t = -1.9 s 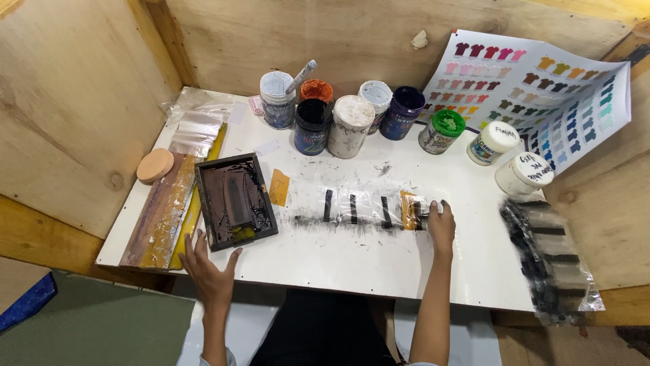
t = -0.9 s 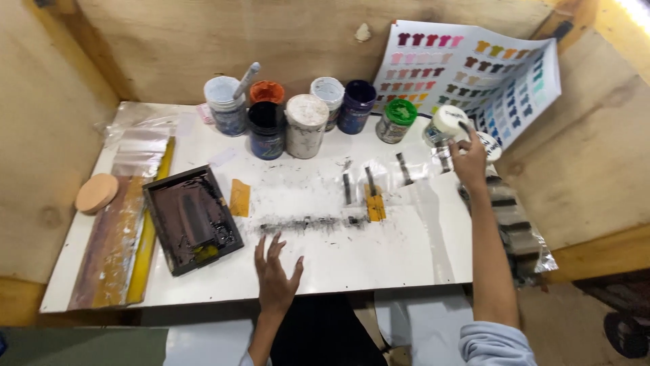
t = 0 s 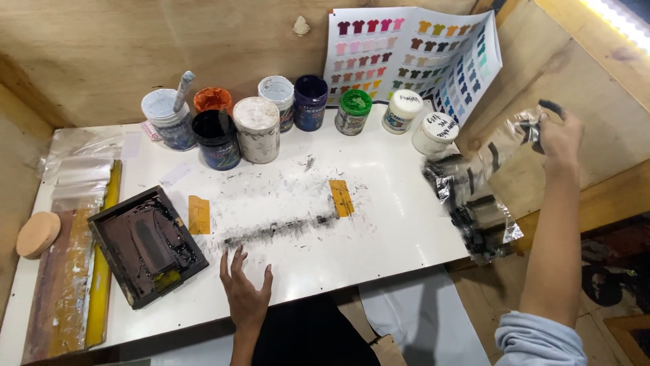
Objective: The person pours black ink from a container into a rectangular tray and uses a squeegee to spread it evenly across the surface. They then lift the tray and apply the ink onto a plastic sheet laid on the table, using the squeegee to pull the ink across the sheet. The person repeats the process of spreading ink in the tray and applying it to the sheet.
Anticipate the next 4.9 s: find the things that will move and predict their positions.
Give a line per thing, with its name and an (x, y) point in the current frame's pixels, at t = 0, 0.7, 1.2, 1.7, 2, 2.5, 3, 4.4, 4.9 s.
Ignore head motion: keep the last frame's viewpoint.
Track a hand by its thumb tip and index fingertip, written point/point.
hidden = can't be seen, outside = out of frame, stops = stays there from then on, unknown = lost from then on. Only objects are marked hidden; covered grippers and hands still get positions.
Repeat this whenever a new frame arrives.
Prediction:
clear plastic sheet with black printed stripes: (490, 159) (522, 135) (476, 187) (473, 195) (471, 195) (472, 203) stops
black ink jar: (216, 139) (216, 139) (216, 139) (216, 139) (216, 139) (209, 134) (224, 163) (264, 223) (264, 223)
left hand: (268, 268)/(245, 253) (269, 270)/(243, 251) (266, 271)/(240, 252) (266, 268)/(239, 250) (266, 230)/(232, 209) (228, 149)/(170, 132) (244, 181)/(193, 162) (277, 233)/(242, 230) (275, 233)/(240, 227)
right hand: (544, 114)/(539, 102) (599, 149)/(617, 134) (518, 224)/(520, 207) (522, 240)/(534, 233) (496, 246)/(513, 237) (453, 237)/(465, 228) (394, 232)/(398, 219) (298, 222)/(289, 222) (301, 233)/(292, 232)

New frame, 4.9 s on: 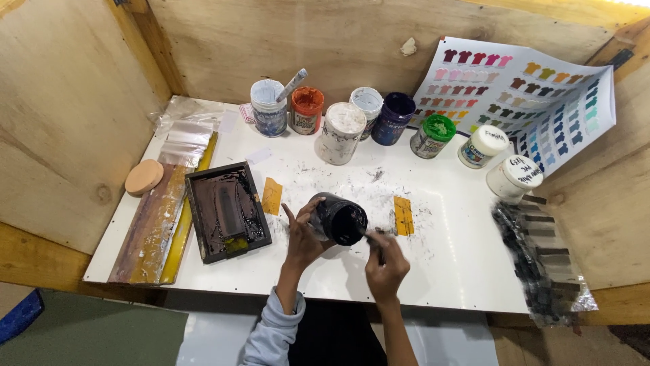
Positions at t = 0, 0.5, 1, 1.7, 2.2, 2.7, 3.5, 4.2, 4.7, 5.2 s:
black ink jar: (337, 219) (335, 217) (332, 218) (328, 212) stops
black ink-coated stirring stick: (367, 235) (362, 227) (359, 222) (351, 231) (343, 231) (337, 225) (346, 231) (338, 228) (338, 231) (335, 225)
small black squeegee: hidden (376, 250) (379, 248) (367, 249) (360, 248) hidden hidden hidden hidden hidden
left hand: (342, 231)/(316, 216) (341, 234)/(314, 218) (341, 233)/(312, 212) (339, 226)/(309, 212) (339, 227)/(312, 206) (338, 223)/(309, 212) (337, 220)/(307, 209) (332, 218)/(312, 208) stops
right hand: (374, 236)/(367, 233) (371, 231)/(365, 230) (368, 228)/(362, 224) (359, 231)/(352, 231) (350, 229)/(341, 230) (345, 225)/(336, 225) (357, 237)/(347, 233) (349, 229)/(340, 228) stops

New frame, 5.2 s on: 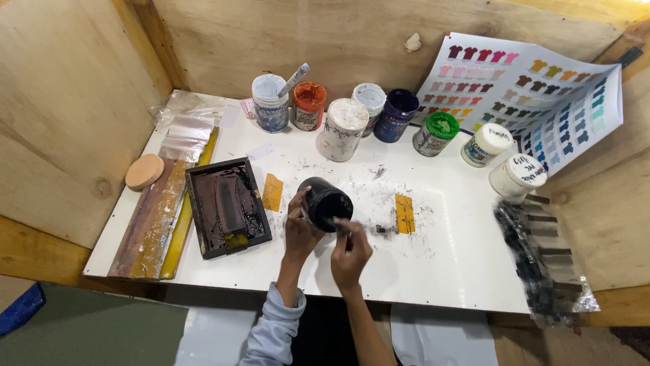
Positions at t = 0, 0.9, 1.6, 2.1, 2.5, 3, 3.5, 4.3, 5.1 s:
black ink jar: (325, 204) (319, 201) (322, 198) (317, 195) (315, 194) (312, 195) (291, 146) (297, 137) (297, 137)
black ink-coated stirring stick: (334, 222) (355, 219) (384, 196) (393, 179) (369, 190) (347, 192) (311, 133) (323, 124) (323, 124)
small black squeegee: hidden (375, 236) (405, 229) (420, 216) (394, 213) (363, 209) (399, 235) (394, 236) (395, 239)
left hand: (329, 214)/(312, 202) (324, 210)/(309, 201) (328, 215)/(298, 201) (329, 214)/(295, 200) (329, 213)/(293, 197) (327, 213)/(288, 200) (311, 161)/(270, 152) (295, 192)/(240, 175) (183, 163)/(177, 132)
right hand: (345, 224)/(336, 223) (371, 225)/(373, 219) (427, 212)/(435, 210) (444, 199)/(453, 194) (399, 199)/(404, 191) (363, 211)/(368, 183) (396, 227)/(399, 219) (394, 228)/(393, 222) (394, 232)/(397, 223)

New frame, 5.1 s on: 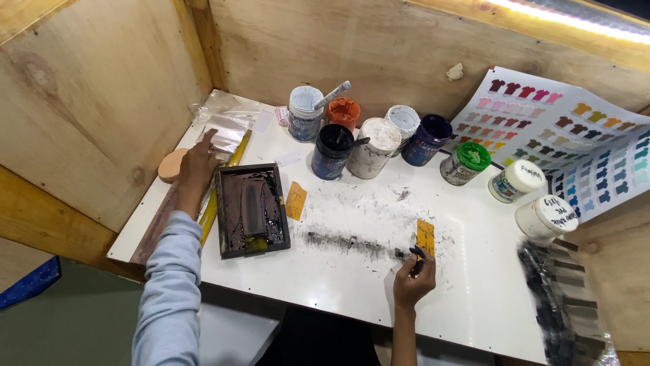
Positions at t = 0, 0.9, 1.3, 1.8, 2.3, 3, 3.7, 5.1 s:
blank clear plastic sheet: (221, 137) (219, 127) (216, 107) (208, 80) (314, 117) (370, 250) (369, 228) (372, 220)
small black squeegee: (416, 266) (418, 267) (418, 266) (417, 266) (392, 249) (405, 238) (418, 228) (424, 205)
left hand: (217, 161)/(216, 131) (199, 111)/(180, 80) (188, 76)/(148, 52) (175, 48)/(144, 22) (309, 147)/(317, 102) (399, 254)/(374, 167) (308, 210)/(283, 177) (315, 214)/(330, 188)
right hand: (417, 258)/(421, 250) (418, 258)/(423, 250) (418, 258)/(422, 250) (418, 258)/(423, 250) (389, 249)/(389, 238) (324, 241)/(294, 231) (428, 219)/(432, 215) (420, 204)/(428, 196)

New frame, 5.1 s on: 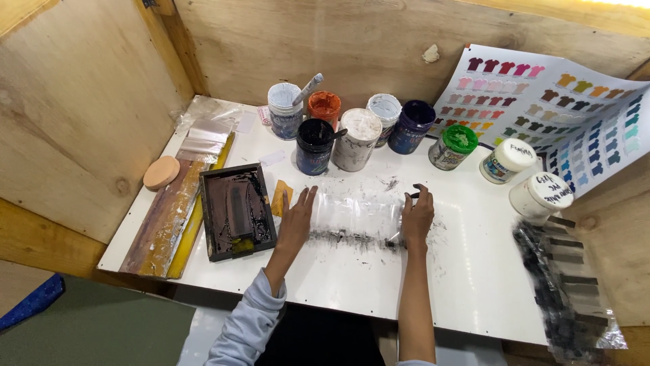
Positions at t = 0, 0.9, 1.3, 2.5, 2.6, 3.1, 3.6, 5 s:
blank clear plastic sheet: (356, 216) (353, 216) (342, 213) stops
rectangular ink tray (printing screen frame): (238, 211) (238, 211) (238, 213) (394, 221) stops
small black squeegee: (413, 196) (426, 200) (441, 213) (435, 231) (437, 232) hidden hidden (401, 251)
left hand: (302, 214)/(315, 186) (254, 251)/(225, 236) (232, 262)/(220, 254) (381, 258)/(375, 247) (383, 261)/(375, 249) (383, 263)/(375, 254) stops
right hand: (409, 195)/(417, 187) (422, 199)/(429, 192) (441, 208)/(443, 204) (427, 226)/(429, 218) (429, 227)/(432, 216) (433, 228)/(433, 219) (434, 229)/(435, 222) (404, 250)/(405, 246)

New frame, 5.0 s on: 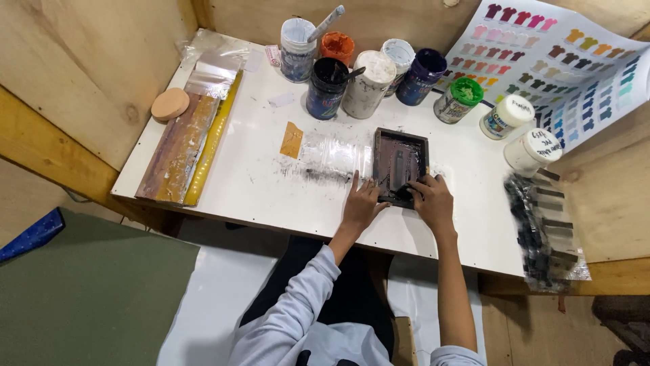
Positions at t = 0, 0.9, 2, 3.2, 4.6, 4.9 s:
small black squeegee: (405, 190) (407, 187) (404, 154) (414, 140) (397, 184) (401, 178)
left hand: (390, 204)/(378, 195) (405, 202)/(383, 164) (399, 194)/(371, 160) stops
right hand: (408, 189)/(410, 186) (409, 194)/(405, 182) (406, 159)/(405, 146) (415, 141)/(412, 139) (412, 188)/(400, 183) (417, 179)/(405, 175)

